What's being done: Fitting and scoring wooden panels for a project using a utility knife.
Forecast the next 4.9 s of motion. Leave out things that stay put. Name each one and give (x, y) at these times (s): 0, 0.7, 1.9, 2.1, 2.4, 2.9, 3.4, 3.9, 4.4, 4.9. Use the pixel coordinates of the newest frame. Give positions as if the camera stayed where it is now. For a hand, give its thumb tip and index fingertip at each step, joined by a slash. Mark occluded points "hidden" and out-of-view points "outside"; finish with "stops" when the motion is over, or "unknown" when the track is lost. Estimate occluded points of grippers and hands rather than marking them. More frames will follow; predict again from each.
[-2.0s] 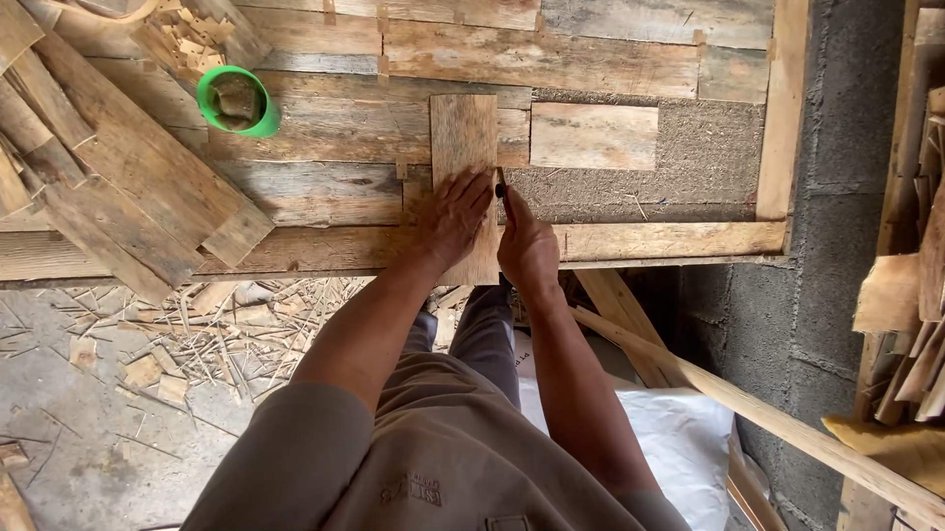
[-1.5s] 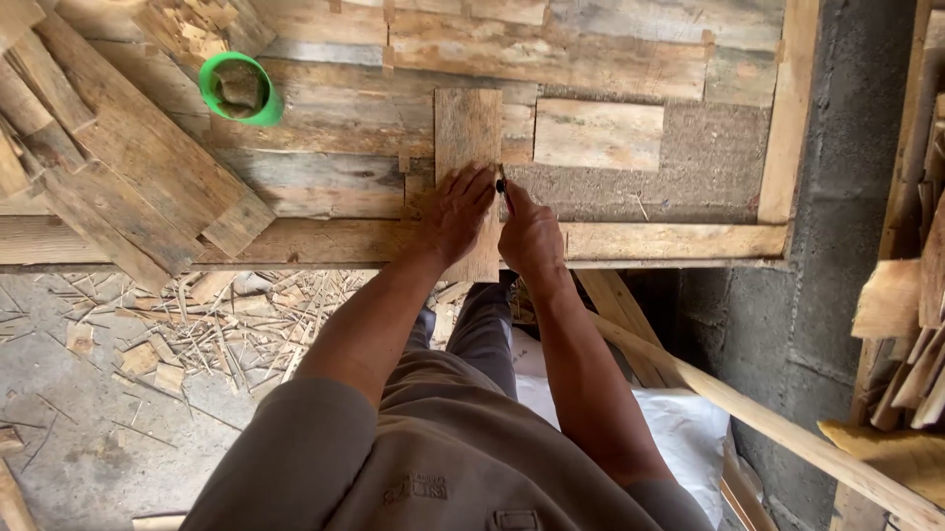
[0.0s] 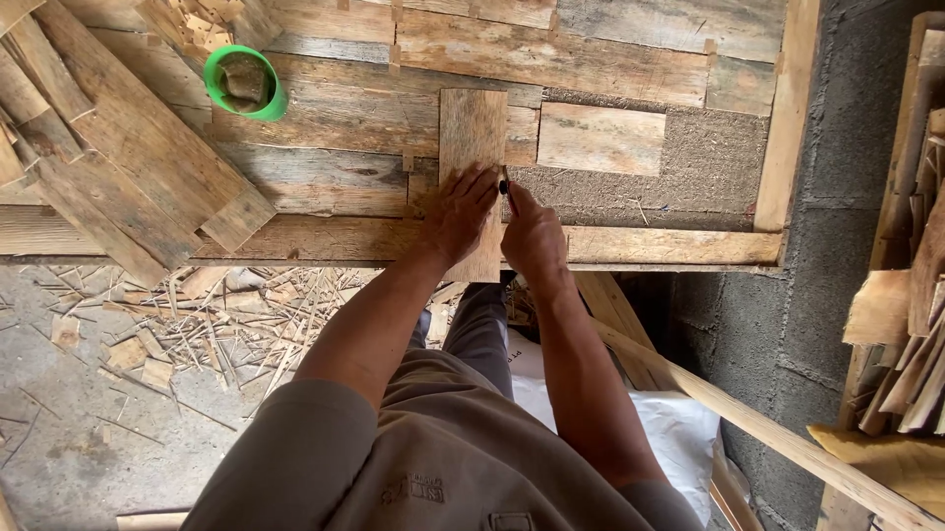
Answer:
thin rectangular wood panel: (472, 177) (474, 178) (437, 163) (438, 164) (438, 163) (432, 160) (419, 165) (430, 182) (381, 146) (405, 151)
red utility knife: (509, 196) (574, 214) (622, 209) (622, 209) (622, 209) (620, 196) (650, 210) (663, 203) (665, 197) (568, 177)
left hand: (485, 208)/(499, 179) (478, 295)/(507, 234) (462, 270)/(458, 215) (461, 271)/(459, 216) (471, 266)/(449, 199) (398, 257)/(390, 262) (396, 251)/(389, 251) (351, 234)/(351, 231) (333, 222)/(320, 230) (485, 189)/(483, 157)
right hand: (519, 209)/(513, 185) (570, 233)/(587, 209) (507, 186)/(505, 162) (508, 185)/(510, 180) (513, 185)/(511, 192) (592, 210)/(642, 192) (628, 215)/(641, 212) (637, 206)/(642, 207) (652, 203)/(658, 196) (576, 174)/(564, 174)

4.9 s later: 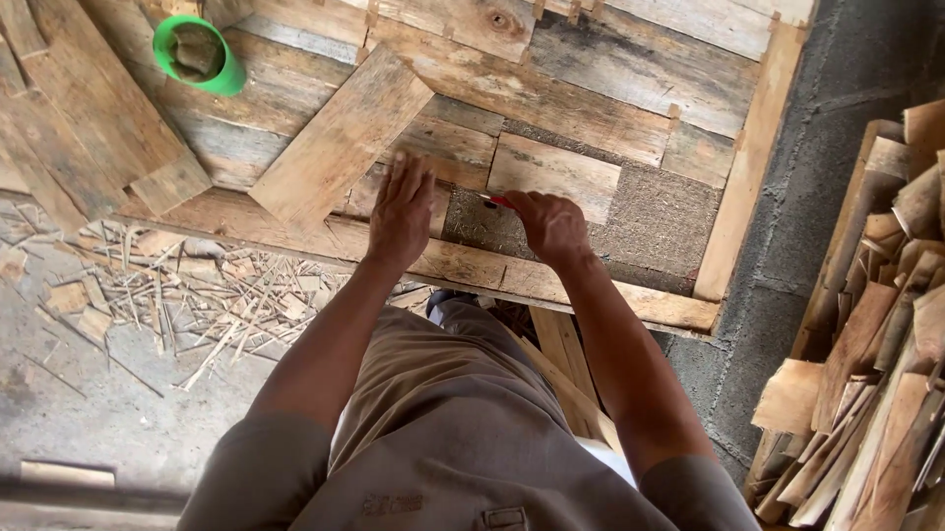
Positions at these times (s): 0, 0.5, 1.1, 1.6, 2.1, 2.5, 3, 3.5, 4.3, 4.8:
red utility knife: (506, 202) (495, 190) (503, 190) (511, 192) (521, 193) (527, 199) (508, 192) (485, 213) (496, 191) (499, 190)
right hand: (516, 201)/(507, 198) (524, 187)/(500, 185) (543, 190)/(505, 182) (551, 194)/(514, 181) (558, 196)/(524, 183) (556, 196)/(526, 191) (495, 207)/(503, 211) (479, 224)/(480, 230) (528, 191)/(498, 185) (536, 192)/(501, 178)

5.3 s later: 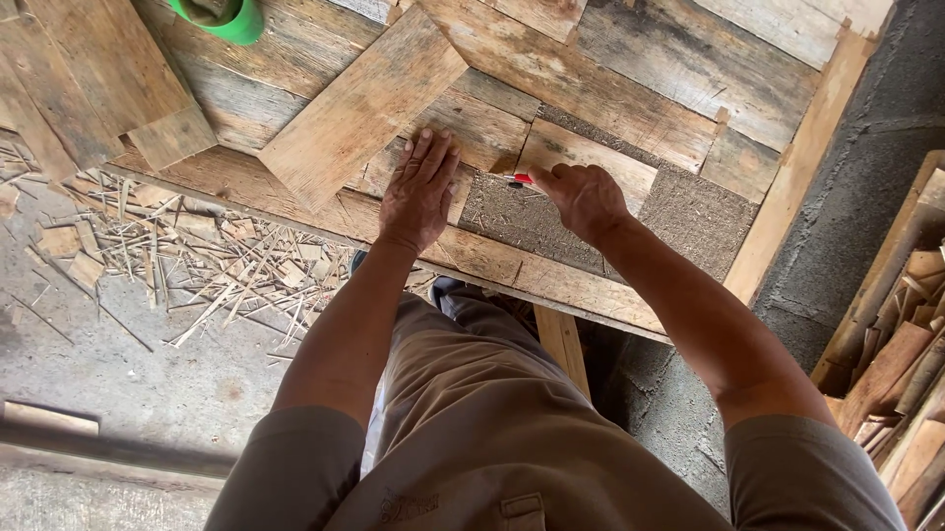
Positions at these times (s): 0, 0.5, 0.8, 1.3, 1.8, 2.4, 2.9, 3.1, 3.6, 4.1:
thin rectangular wood panel: (363, 108) (363, 108) (363, 108) (363, 108) (363, 108) (363, 108) (387, 87) (379, 89) (388, 83) (533, 232)
red utility knife: (527, 180) (537, 182) (542, 182) (546, 225) (525, 203) (476, 224) (604, 261) (610, 241) (699, 314) (642, 317)
left hand: (454, 183)/(456, 143) (452, 183)/(455, 144) (453, 181)/(456, 141) (452, 184)/(457, 143) (448, 183)/(453, 140) (436, 166)/(446, 126) (363, 158)/(315, 81) (358, 172)/(304, 80) (349, 170)/(292, 69) (457, 237)/(480, 173)
right hand: (562, 187)/(531, 171) (581, 193)/(539, 168) (577, 186)/(543, 168) (563, 222)/(546, 220) (534, 201)/(537, 197) (481, 229)/(480, 225) (600, 259)/(606, 267) (607, 241)/(614, 250) (684, 297)/(691, 287) (631, 295)/(643, 289)

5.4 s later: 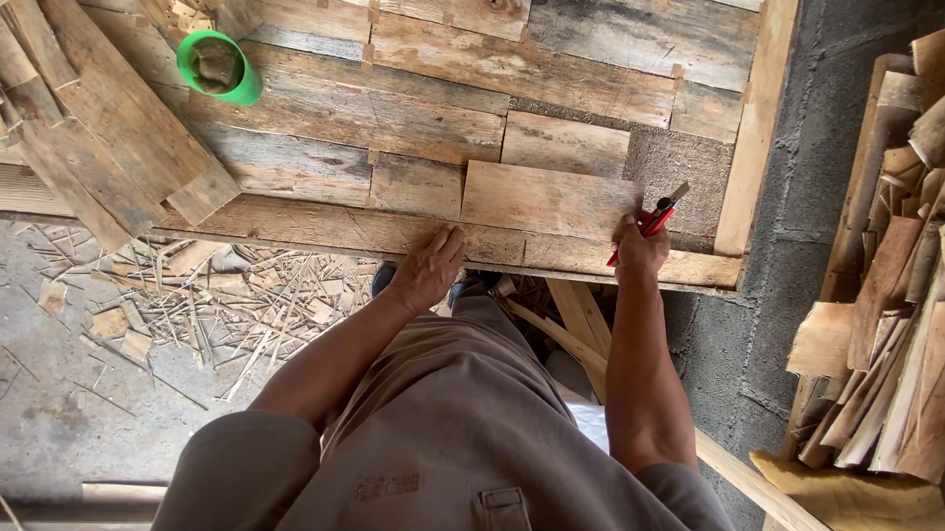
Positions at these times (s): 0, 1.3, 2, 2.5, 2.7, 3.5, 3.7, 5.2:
thin rectangular wood panel: (551, 201) (545, 205) (540, 205) (539, 206) (538, 205) (541, 203) (540, 203) (526, 192)
red utility knife: (654, 221) (648, 212) (652, 204) (512, 180) (505, 177) (507, 177) (505, 178) (516, 150)
left hand: (454, 264)/(462, 238) (462, 280)/(462, 241) (478, 279)/(467, 221) (490, 277)/(464, 236) (490, 278)/(465, 236) (487, 278)/(468, 234) (488, 281)/(466, 234) (488, 207)/(481, 202)
right hand: (628, 216)/(633, 214) (620, 222)/(624, 219) (629, 211)/(637, 216) (521, 181)/(526, 186) (515, 175)/(516, 179) (521, 175)/(515, 176) (524, 179)/(514, 176) (529, 150)/(533, 158)

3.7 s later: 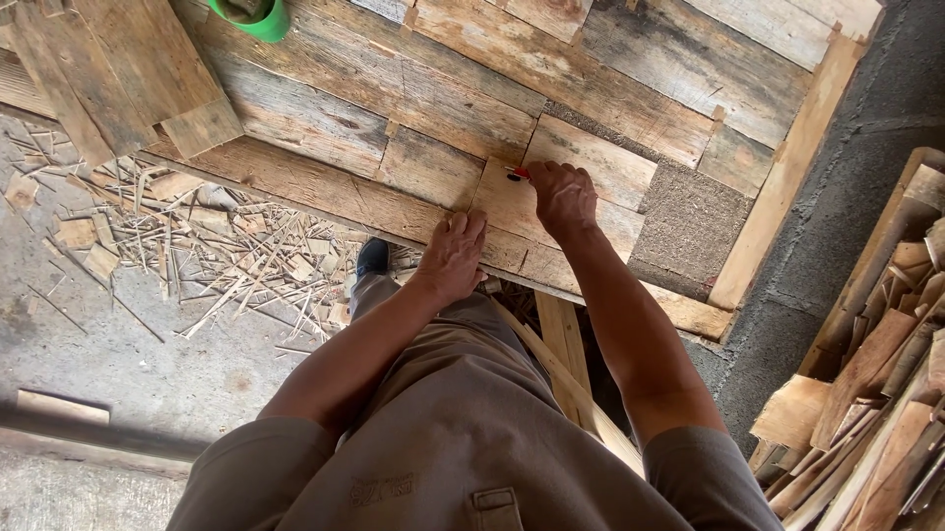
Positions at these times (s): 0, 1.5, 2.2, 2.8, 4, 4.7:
thin rectangular wood panel: (554, 211) (541, 195) (481, 89) (485, 64) (489, 51) (488, 55)
red utility knife: (524, 174) (545, 151) (536, 17) (533, 17) (527, 36) (522, 62)
left hand: (479, 275)/(470, 222) (499, 200)/(493, 192) outside/(466, 4) (462, 178)/(481, 102) (467, 173)/(483, 94) (465, 173)/(484, 94)
right hand: (543, 180)/(534, 175) (558, 155)/(560, 164) (537, 47)/outside (529, 66)/(546, 4) (531, 86)/(537, 26) (523, 106)/(532, 52)

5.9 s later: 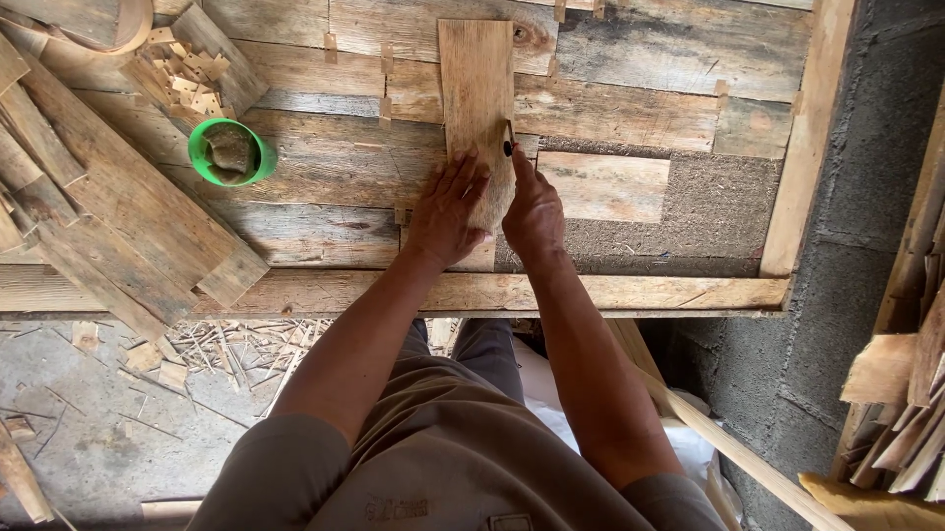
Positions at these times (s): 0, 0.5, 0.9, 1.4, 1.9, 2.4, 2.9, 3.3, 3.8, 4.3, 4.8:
red utility knife: (512, 153) (512, 166) (514, 183) (515, 198) (515, 218) (518, 236) (517, 250) (519, 261) (526, 155) (514, 68) (517, 69)
right hand: (524, 186)/(517, 141) (528, 208)/(519, 155) (529, 222)/(524, 174) (531, 244)/(525, 191) (529, 254)/(524, 212) (537, 284)/(526, 229) (535, 294)/(525, 242) (540, 306)/(529, 257) (535, 180)/(530, 137) (524, 92)/(521, 42) (528, 96)/(524, 46)

